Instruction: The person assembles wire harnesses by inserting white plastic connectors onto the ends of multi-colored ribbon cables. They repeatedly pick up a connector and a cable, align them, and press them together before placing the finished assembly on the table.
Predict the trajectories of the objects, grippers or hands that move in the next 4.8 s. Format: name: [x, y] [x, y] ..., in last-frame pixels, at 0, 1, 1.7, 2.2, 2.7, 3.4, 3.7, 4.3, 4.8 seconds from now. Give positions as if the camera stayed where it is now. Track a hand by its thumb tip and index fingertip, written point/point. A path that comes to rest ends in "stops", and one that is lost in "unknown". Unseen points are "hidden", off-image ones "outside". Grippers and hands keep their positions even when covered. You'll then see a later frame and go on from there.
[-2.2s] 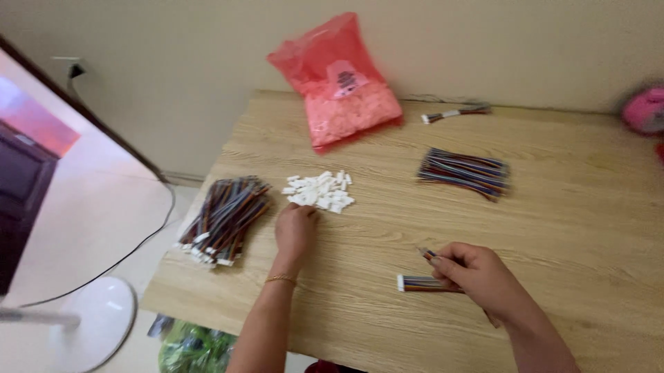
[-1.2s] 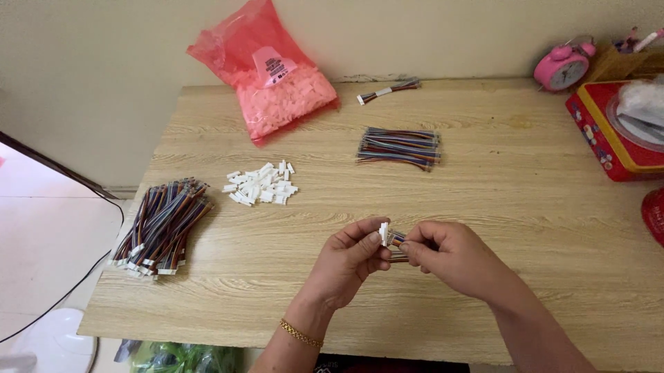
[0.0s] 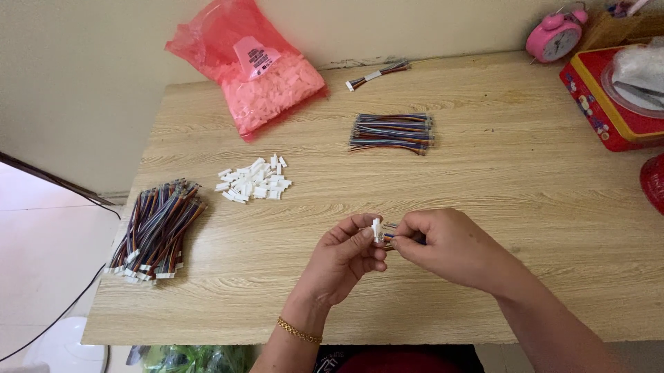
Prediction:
multi-colored ribbon cable: [392, 232] [391, 230] [389, 230] [389, 230] [391, 230] [391, 228] [390, 226] [388, 224] [485, 242]
white plastic connector: [377, 230] [375, 229] [376, 227] [376, 227] [378, 226] [377, 224] [378, 222] [377, 220] [371, 217]
right hand: [394, 245]/[401, 246] [399, 243]/[406, 249] [396, 235]/[400, 245] [398, 238]/[403, 248] [398, 238]/[406, 243] [394, 234]/[404, 240] [395, 234]/[406, 239] [390, 231]/[398, 233] [376, 229]/[387, 230]

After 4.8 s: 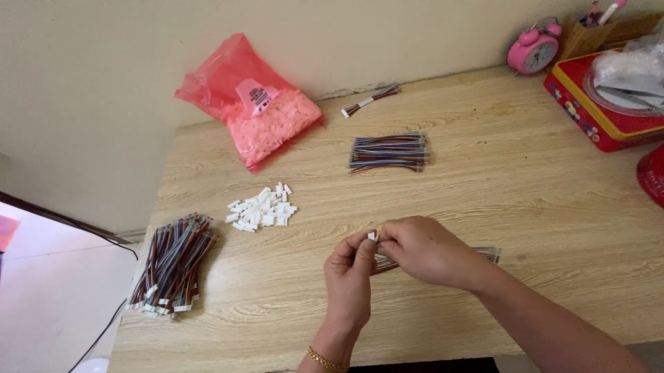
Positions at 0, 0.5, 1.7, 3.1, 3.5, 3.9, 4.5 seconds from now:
multi-colored ribbon cable: [483, 254] [482, 248] [367, 234] [376, 224] [387, 235] [384, 243] [385, 245]
white plastic connector: [371, 236] [369, 236] [341, 230] hidden hidden hidden hidden
left hand: [372, 242]/[376, 236] [368, 242]/[374, 237] [347, 231]/[349, 227] [398, 227]/[403, 227] [337, 218]/[344, 223] [369, 222]/[373, 228] [368, 227]/[375, 229]
right hand: [377, 248]/[388, 248] [375, 250]/[383, 251] [373, 236]/[379, 231] [410, 228]/[411, 237] [435, 226]/[432, 235] [385, 226]/[383, 221] [384, 229]/[385, 235]

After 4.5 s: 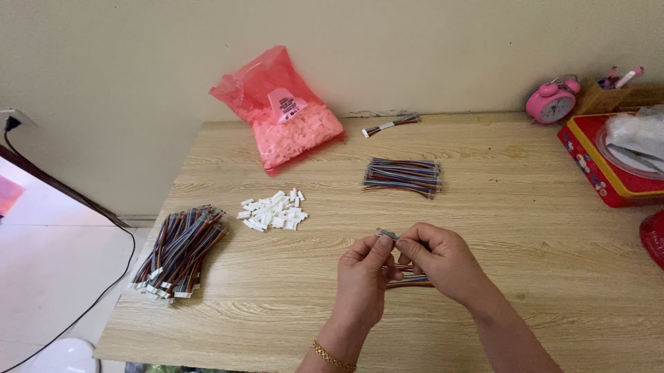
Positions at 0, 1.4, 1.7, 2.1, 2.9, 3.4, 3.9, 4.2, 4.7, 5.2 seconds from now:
multi-colored ribbon cable: [399, 259] [406, 261] [415, 263] [415, 270] [417, 272] [405, 263] [409, 264] stops
white plastic connector: hidden hidden hidden hidden [386, 265] [388, 257] [393, 260] [394, 258] [393, 256] [395, 251]
left hand: [385, 239]/[391, 242] [389, 237]/[399, 233] [387, 234]/[399, 238] [391, 238]/[400, 241] [382, 258]/[387, 260] [379, 248]/[386, 256] [382, 248]/[385, 261] [382, 249]/[388, 261] [384, 250]/[393, 253] [389, 251]/[395, 253]
right hand: [400, 243]/[400, 250] [408, 244]/[404, 254] [411, 244]/[410, 254] [403, 243]/[401, 250] [409, 246]/[407, 255] [403, 257]/[404, 264] [405, 261]/[409, 267] [408, 258]/[413, 264] stops

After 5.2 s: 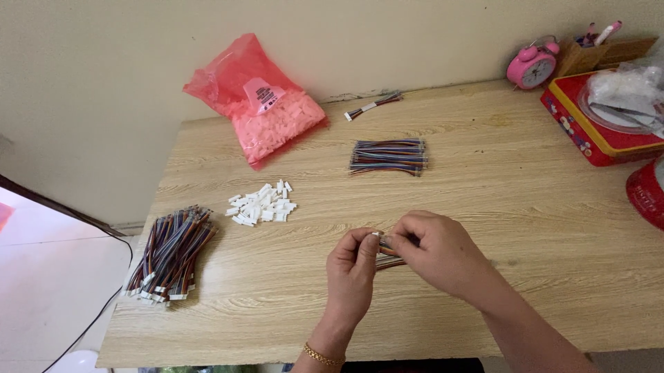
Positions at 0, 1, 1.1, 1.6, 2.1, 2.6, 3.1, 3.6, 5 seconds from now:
white plastic connector: [376, 236] [371, 241] [373, 239] [371, 240] [347, 256] [346, 259] stops
multi-colored ribbon cable: hidden hidden hidden hidden hidden [386, 172] [370, 198] [367, 213] [396, 208]
left hand: [373, 236]/[380, 238] [364, 234]/[372, 241] [367, 236]/[373, 241] [366, 238]/[371, 244] [341, 250]/[342, 249] [359, 252]/[354, 240] [388, 210]/[407, 209] [395, 227]/[406, 233] [372, 230]/[379, 233]
right hand: [391, 240]/[398, 243] [385, 239]/[389, 241] [386, 239]/[390, 239] [376, 241]/[383, 241] [385, 205]/[390, 202] [411, 180]/[417, 166] [405, 220]/[411, 194] [418, 228]/[413, 236] [386, 234]/[379, 225]

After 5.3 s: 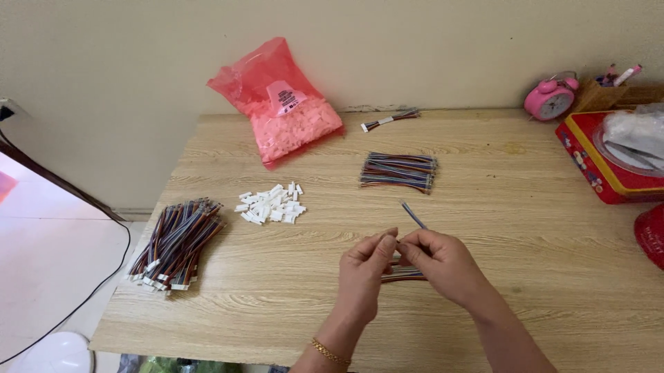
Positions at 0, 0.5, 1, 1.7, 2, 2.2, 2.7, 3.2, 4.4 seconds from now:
multi-colored ribbon cable: [417, 220] [438, 228] [406, 228] [404, 218] [399, 211] [401, 211] [457, 243] [467, 250] [475, 254]
white plastic connector: hidden hidden hidden hidden [307, 193] [341, 202] [382, 244] [389, 251] [391, 255]
left hand: [387, 237]/[395, 235] [385, 238]/[391, 244] [383, 247]/[388, 252] [303, 194]/[297, 187] [315, 198]/[309, 186] [344, 210]/[345, 198] [381, 254]/[381, 231] [383, 253]/[389, 237] [387, 258]/[391, 243]
right hand: [404, 247]/[398, 250] [406, 249]/[406, 253] [398, 254]/[393, 257] [393, 231]/[393, 239] [388, 221]/[388, 229] [387, 223]/[387, 229] [402, 256]/[406, 259] [410, 266]/[415, 265] [413, 269]/[419, 266]

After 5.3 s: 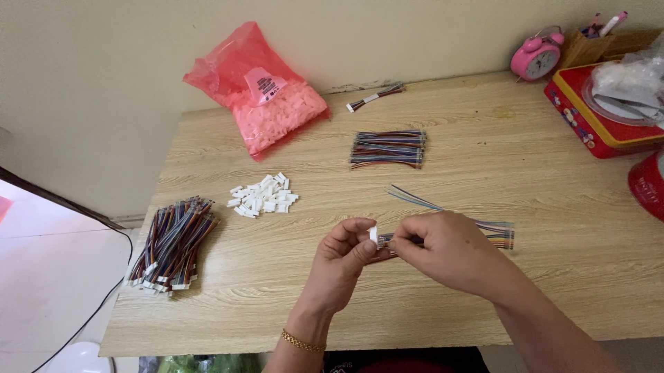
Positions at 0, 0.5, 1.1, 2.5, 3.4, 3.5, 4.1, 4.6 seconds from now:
multi-colored ribbon cable: [450, 224] [446, 224] [446, 224] [450, 223] [460, 227] [458, 234] [366, 250] [358, 255]
white plastic connector: [373, 236] [372, 236] [373, 236] [379, 238] [377, 241] [374, 241] [339, 243] [290, 259]
left hand: [372, 241]/[375, 225] [369, 241]/[372, 225] [371, 242]/[372, 226] [377, 244]/[379, 229] [376, 247]/[376, 232] [374, 249]/[375, 234] [338, 251]/[339, 233] [291, 269]/[294, 261]
right hand: [395, 245]/[399, 244] [391, 245]/[397, 245] [392, 249]/[396, 248] [392, 246]/[398, 242] [386, 246]/[397, 248] [386, 251]/[395, 253] [375, 261]/[371, 251] [395, 257]/[393, 260]

